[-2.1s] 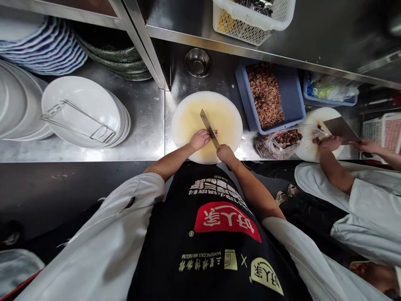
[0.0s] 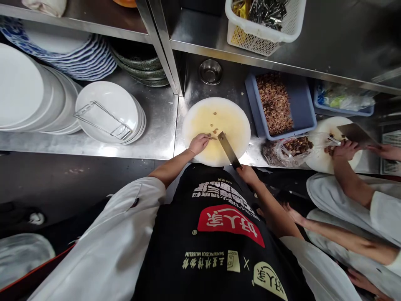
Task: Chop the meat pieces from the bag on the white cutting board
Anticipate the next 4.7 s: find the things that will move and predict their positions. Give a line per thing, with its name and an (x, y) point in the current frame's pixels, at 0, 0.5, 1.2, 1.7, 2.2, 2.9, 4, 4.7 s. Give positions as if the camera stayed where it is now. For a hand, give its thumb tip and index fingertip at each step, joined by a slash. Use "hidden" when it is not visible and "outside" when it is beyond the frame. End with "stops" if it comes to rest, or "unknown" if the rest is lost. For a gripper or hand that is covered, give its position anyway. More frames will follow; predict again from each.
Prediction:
steel cleaver: (229, 150) (230, 143) (237, 150) (227, 145) (277, 136) (261, 154) (234, 144) (218, 133)
dark meat piece: (212, 135) (215, 134) (219, 135) (224, 130) hidden hidden hidden hidden
left hand: (208, 140)/(210, 141) (212, 141)/(212, 140) (217, 124)/(218, 116) (229, 132)/(226, 125) (299, 88)/(291, 93) (293, 147)/(292, 147) (225, 144)/(226, 145) (224, 144)/(226, 144)
right hand: (238, 168)/(238, 172) (236, 163)/(235, 166) (236, 167)/(241, 175) (226, 159)/(231, 165) (269, 154)/(269, 161) (264, 163)/(260, 164) (247, 160)/(247, 161) (235, 148)/(234, 150)

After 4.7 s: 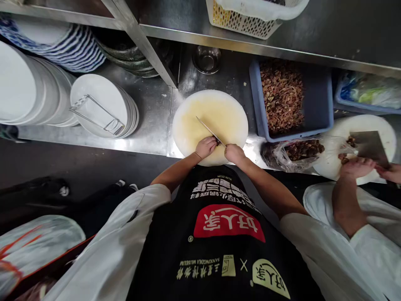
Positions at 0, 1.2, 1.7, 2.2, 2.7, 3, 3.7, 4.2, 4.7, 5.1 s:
steel cleaver: (211, 131) (207, 130) (221, 143) (206, 129) (237, 146) (233, 146) (225, 143) (228, 147) (215, 133) (223, 147)
left hand: (216, 144)/(219, 143) (214, 145)/(217, 145) (214, 144)/(217, 145) (213, 143)/(215, 144) (213, 141)/(220, 134) (219, 140)/(217, 136) (216, 142)/(219, 142) (216, 144)/(217, 143) stops
right hand: (227, 149)/(226, 150) (226, 150)/(227, 151) (238, 160)/(239, 160) (225, 150)/(225, 150) (242, 167)/(241, 171) (238, 168)/(237, 170) (235, 161)/(236, 163) (239, 166)/(239, 169) (227, 156)/(228, 157) (236, 168)/(236, 171)

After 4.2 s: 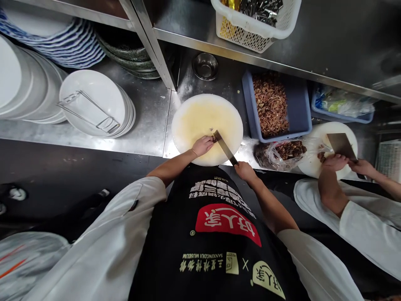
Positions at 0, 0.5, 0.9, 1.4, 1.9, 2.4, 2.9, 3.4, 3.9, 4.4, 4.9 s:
steel cleaver: (225, 147) (213, 135) (221, 148) (221, 149) (227, 145) (261, 134) (246, 154) (246, 153) (241, 145) (222, 144) (217, 140)
dark meat piece: (214, 138) (215, 138) (213, 139) (208, 135) (221, 133) hidden hidden hidden hidden hidden hidden
dark meat piece: hidden hidden hidden hidden hidden hidden hidden (291, 144) (222, 137) (214, 142) (214, 141)
left hand: (214, 144)/(214, 144) (213, 145)/(214, 144) (212, 144)/(213, 146) (209, 141)/(210, 142) (223, 136)/(221, 130) (276, 93)/(271, 98) (278, 150)/(279, 152) (290, 146)/(285, 146) (219, 134)/(224, 133) (212, 145)/(215, 145) (213, 146)/(215, 146)
right hand: (236, 165)/(236, 168) (225, 156)/(225, 158) (233, 167)/(233, 170) (231, 166)/(232, 170) (225, 162)/(230, 168) (252, 154)/(254, 161) (249, 165)/(246, 166) (249, 166)/(246, 167) (246, 163)/(244, 167) (236, 162)/(236, 163) (232, 158)/(231, 159)

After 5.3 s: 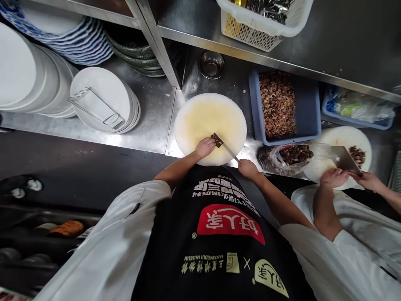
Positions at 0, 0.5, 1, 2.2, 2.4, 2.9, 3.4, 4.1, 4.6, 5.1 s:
steel cleaver: (226, 146) (220, 142) (212, 134) (226, 147) (218, 135) (224, 147) (225, 156) (217, 146) (217, 149) (220, 151)
right hand: (239, 162)/(239, 165) (234, 162)/(234, 163) (228, 154)/(228, 156) (235, 165)/(234, 165) (228, 156)/(228, 157) (233, 168)/(234, 170) (230, 169)/(233, 172) (227, 167)/(226, 168) (232, 170)/(234, 169) unknown

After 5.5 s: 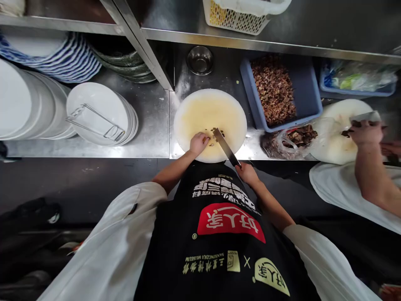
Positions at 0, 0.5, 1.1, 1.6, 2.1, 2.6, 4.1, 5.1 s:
steel cleaver: (226, 146) (220, 146) (241, 149) (231, 137) (265, 130) (255, 153) (227, 139) (231, 141)
dark meat piece: (211, 137) (215, 137) (217, 135) (226, 127) hidden hidden hidden hidden
left hand: (209, 139)/(209, 139) (209, 142)/(211, 143) (218, 146)/(214, 137) (229, 126)/(227, 120) (308, 84)/(305, 84) (288, 142)/(288, 142) (217, 138)/(219, 138) (216, 138)/(218, 138)
right hand: (237, 166)/(238, 170) (234, 162)/(234, 165) (246, 167)/(250, 174) (231, 153)/(237, 158) (263, 151)/(261, 157) (259, 159)/(255, 161) (242, 157)/(243, 159) (248, 157)/(249, 160)

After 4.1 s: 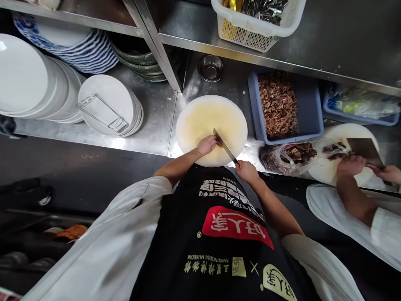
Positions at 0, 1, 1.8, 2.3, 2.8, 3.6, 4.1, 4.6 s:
steel cleaver: (225, 145) (229, 147) (221, 140) (214, 135) (220, 143) (238, 152) (231, 146) (224, 137)
dark meat piece: (218, 142) (218, 141) (214, 140) (212, 137) (215, 138) (220, 140) stops
right hand: (238, 165)/(239, 167) (243, 166)/(244, 169) (234, 156)/(237, 158) (229, 154)/(231, 154) (234, 162)/(234, 162) (241, 172)/(240, 176) (241, 167)/(241, 166) (235, 158)/(234, 160)

